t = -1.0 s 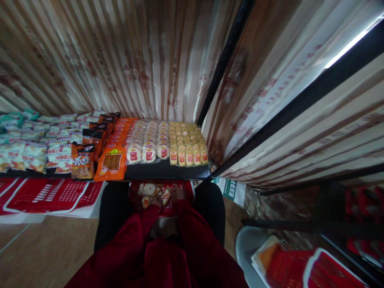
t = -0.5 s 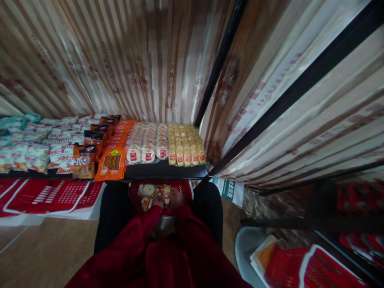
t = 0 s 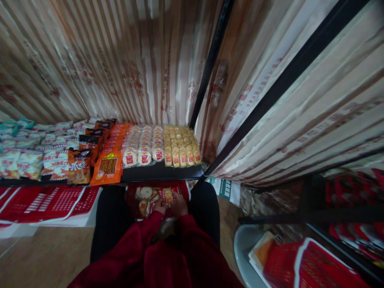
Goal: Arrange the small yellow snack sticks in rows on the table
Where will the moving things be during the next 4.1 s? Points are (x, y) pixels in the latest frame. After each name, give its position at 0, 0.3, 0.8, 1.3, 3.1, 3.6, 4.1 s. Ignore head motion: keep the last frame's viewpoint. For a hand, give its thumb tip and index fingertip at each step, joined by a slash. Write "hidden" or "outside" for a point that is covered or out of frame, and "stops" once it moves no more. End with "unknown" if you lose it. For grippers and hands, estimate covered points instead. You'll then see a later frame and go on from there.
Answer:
small yellow snack stick packet: (168, 194) (170, 193) (177, 184) (187, 171) (198, 160) stops
right hand: (171, 202)/(167, 193) (174, 200)/(170, 191) (181, 190)/(180, 181) (190, 181)/(191, 172) (189, 175)/(198, 164) stops

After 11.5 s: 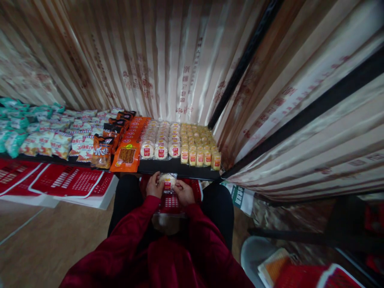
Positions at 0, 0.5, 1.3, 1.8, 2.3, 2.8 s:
round white rice cracker packet: (167, 183) (170, 168) (172, 156) (174, 154) stops
left hand: (162, 182)/(160, 173) (164, 171)/(162, 164) (167, 158)/(165, 154) (169, 156)/(166, 150) (171, 157)/(170, 150) (171, 157)/(171, 152)
right hand: (173, 186)/(171, 183) (175, 171)/(174, 169) (173, 170)/(174, 159) stops

